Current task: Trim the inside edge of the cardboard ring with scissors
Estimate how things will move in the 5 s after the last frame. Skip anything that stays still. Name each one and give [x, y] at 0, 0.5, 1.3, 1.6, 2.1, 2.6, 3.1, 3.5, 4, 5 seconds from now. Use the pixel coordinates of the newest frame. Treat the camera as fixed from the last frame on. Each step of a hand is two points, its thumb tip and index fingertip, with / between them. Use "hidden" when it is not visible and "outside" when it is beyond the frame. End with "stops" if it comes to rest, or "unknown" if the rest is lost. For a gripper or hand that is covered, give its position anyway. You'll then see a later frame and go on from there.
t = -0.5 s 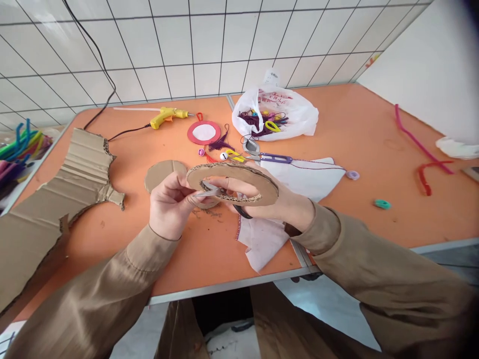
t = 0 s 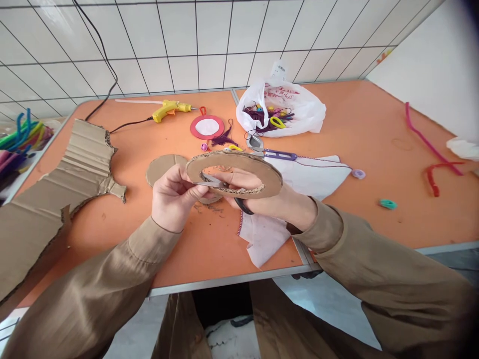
cardboard ring: [234, 175] [214, 150] [218, 172] [224, 183] [226, 194] [225, 191] [243, 211] [232, 161] [225, 158] [225, 155]
black-handled scissors: hidden hidden [258, 160] [260, 159] [257, 162] [263, 157] [259, 161] [242, 171] [230, 178] [229, 173]
left hand: [214, 186]/[194, 187] [206, 176]/[189, 174] [197, 172]/[193, 169] [203, 178]/[202, 181] [201, 168]/[224, 180] [201, 172]/[213, 184] [222, 194]/[223, 200] [212, 188]/[209, 177] [207, 182]/[203, 175] [206, 180]/[200, 176]

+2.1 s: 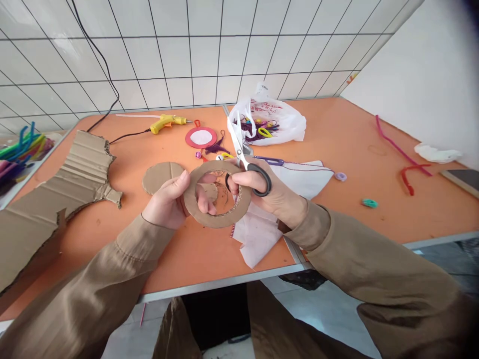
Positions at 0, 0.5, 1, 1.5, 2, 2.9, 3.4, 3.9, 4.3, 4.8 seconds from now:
cardboard ring: [217, 193] [217, 192] [233, 208] [223, 163] [216, 160] [216, 158] [217, 155] [194, 154] [210, 170] [207, 179]
black-handled scissors: [244, 164] [249, 159] [246, 162] [232, 173] [223, 182] [222, 178] [224, 172] [235, 167] [245, 162] [242, 167]
left hand: [194, 168]/[216, 181] [194, 175]/[206, 186] [213, 192]/[215, 199] [205, 188]/[203, 179] [200, 182]/[197, 178] [199, 181]/[194, 179] [198, 187]/[186, 185] [187, 170]/[184, 173] [202, 180]/[196, 179] [191, 169]/[194, 181]
right hand: [232, 181]/[243, 193] [235, 167]/[221, 162] [237, 159]/[229, 182] [218, 189]/[209, 185] [224, 195]/[212, 190] [226, 192]/[226, 195] [214, 197]/[214, 191] unknown

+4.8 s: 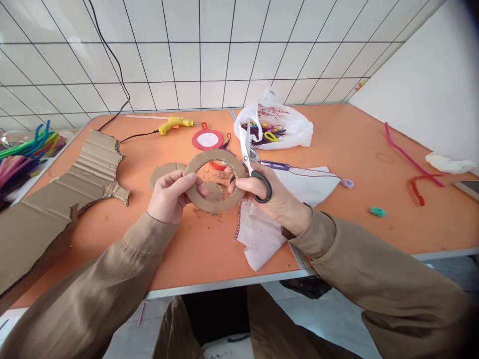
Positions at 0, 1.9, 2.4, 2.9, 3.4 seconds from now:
cardboard ring: [215, 181] [216, 196] [221, 216] [217, 213] [216, 206]
black-handled scissors: [249, 170] hidden [242, 178] [240, 178] hidden
left hand: [199, 170]/[202, 182] [203, 170]/[201, 187] [210, 175]/[209, 201] [211, 182]/[209, 196] [205, 178]/[204, 192]

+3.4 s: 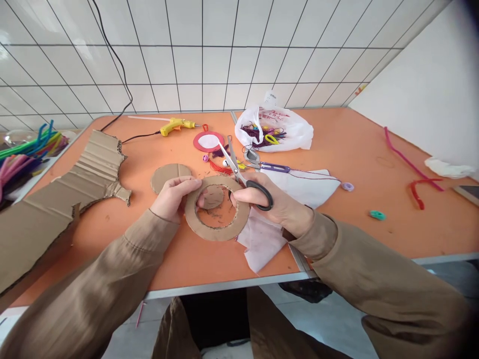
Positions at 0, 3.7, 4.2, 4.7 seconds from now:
cardboard ring: [217, 207] [234, 180] [231, 190] [231, 188]
left hand: [207, 179]/[205, 194] [220, 192]/[202, 185] stops

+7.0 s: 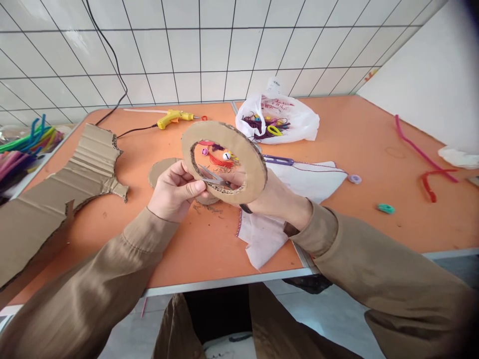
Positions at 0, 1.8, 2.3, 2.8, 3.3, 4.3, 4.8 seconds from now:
cardboard ring: [224, 163] [234, 172] [217, 162] [220, 202] [216, 187] [210, 184] [204, 187]
black-handled scissors: hidden [241, 169] [257, 158] [247, 168] [252, 163] [248, 167] [242, 175]
left hand: [211, 183]/[199, 177] [209, 185]/[201, 178] [211, 183]/[205, 163] [205, 167]/[214, 190] [192, 155]/[209, 181] [163, 140]/[191, 185] [169, 140]/[186, 188]

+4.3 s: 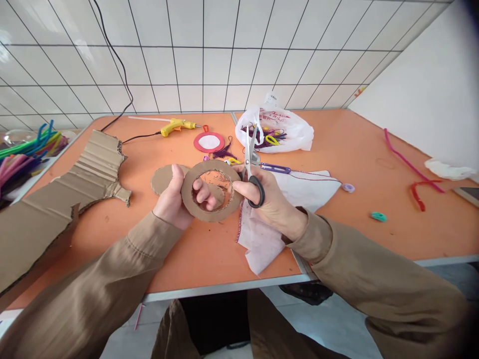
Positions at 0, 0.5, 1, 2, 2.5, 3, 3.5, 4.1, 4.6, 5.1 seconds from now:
cardboard ring: [212, 190] [206, 193] [207, 186] [227, 202] [224, 207] [223, 213] [228, 218] [218, 209] [210, 211] [237, 197]
black-handled scissors: [249, 175] [242, 182] [247, 175] [252, 170] [249, 173] [246, 175] [249, 172] [249, 172] [240, 181] [232, 182]
left hand: [170, 149]/[195, 191] [175, 148]/[189, 193] [180, 155]/[195, 183] [209, 182]/[201, 194] [212, 179]/[207, 193] [210, 178]/[208, 198] [220, 191]/[215, 203] [208, 179]/[209, 193] [220, 190]/[222, 178] [225, 197]/[219, 192]
right hand: [231, 185]/[234, 186] [226, 193]/[233, 195] [225, 188]/[237, 192] [240, 187]/[246, 198] [236, 180]/[231, 187] [235, 189]/[235, 191] [235, 180]/[226, 179] [233, 185]/[230, 180] [226, 191]/[228, 198] [217, 197]/[220, 211]

